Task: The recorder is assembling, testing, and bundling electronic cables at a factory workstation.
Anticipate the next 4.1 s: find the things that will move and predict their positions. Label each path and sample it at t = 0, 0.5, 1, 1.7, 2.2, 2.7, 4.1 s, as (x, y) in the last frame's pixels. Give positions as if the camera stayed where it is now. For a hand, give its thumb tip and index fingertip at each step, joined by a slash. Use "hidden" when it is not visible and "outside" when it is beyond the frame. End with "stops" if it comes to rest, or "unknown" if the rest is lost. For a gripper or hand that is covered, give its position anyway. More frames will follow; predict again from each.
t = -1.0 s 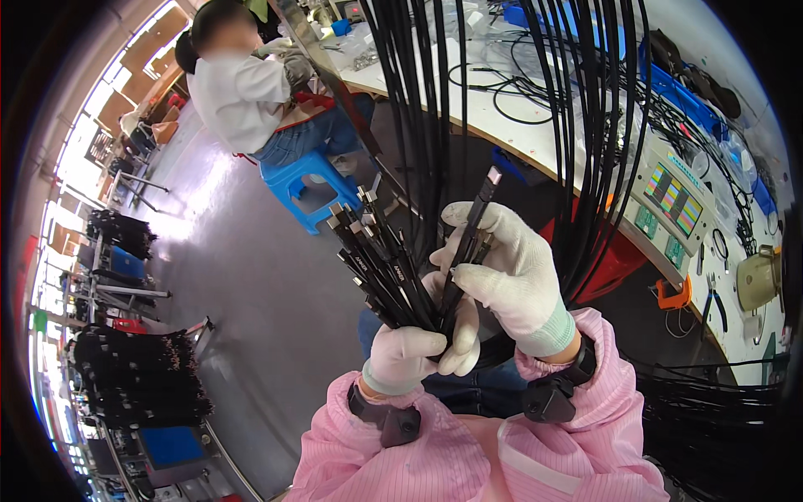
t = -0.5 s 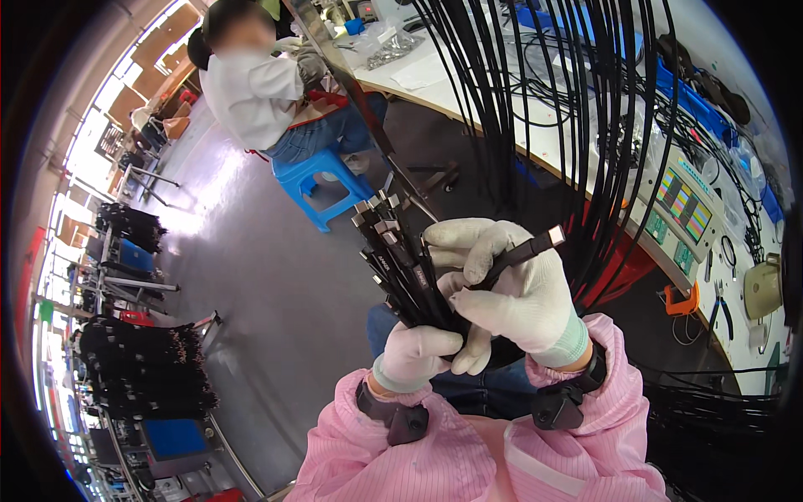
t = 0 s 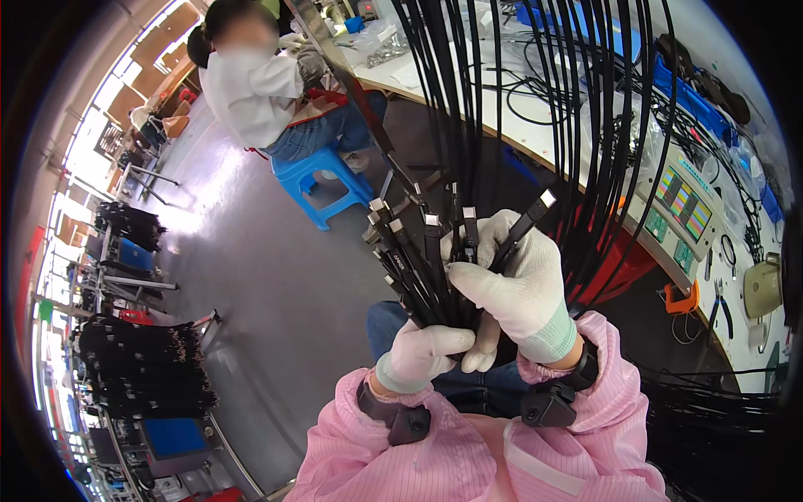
bundle of black cables with metal connectors: (434, 286) (439, 291) (435, 279) (398, 380) (387, 410) (372, 374) hidden
left hand: (465, 341)/(487, 331) (438, 300)/(492, 308) (462, 322)/(473, 291) (400, 355)/(404, 367) (409, 410)/(426, 416) (368, 366)/(379, 364) (289, 423)/(294, 430)
right hand: (459, 274)/(487, 260) (467, 274)/(497, 260) (459, 253)/(458, 233) (462, 387)/(459, 379) (446, 400)/(445, 392) (426, 383)/(431, 382) (372, 277)/(373, 274)

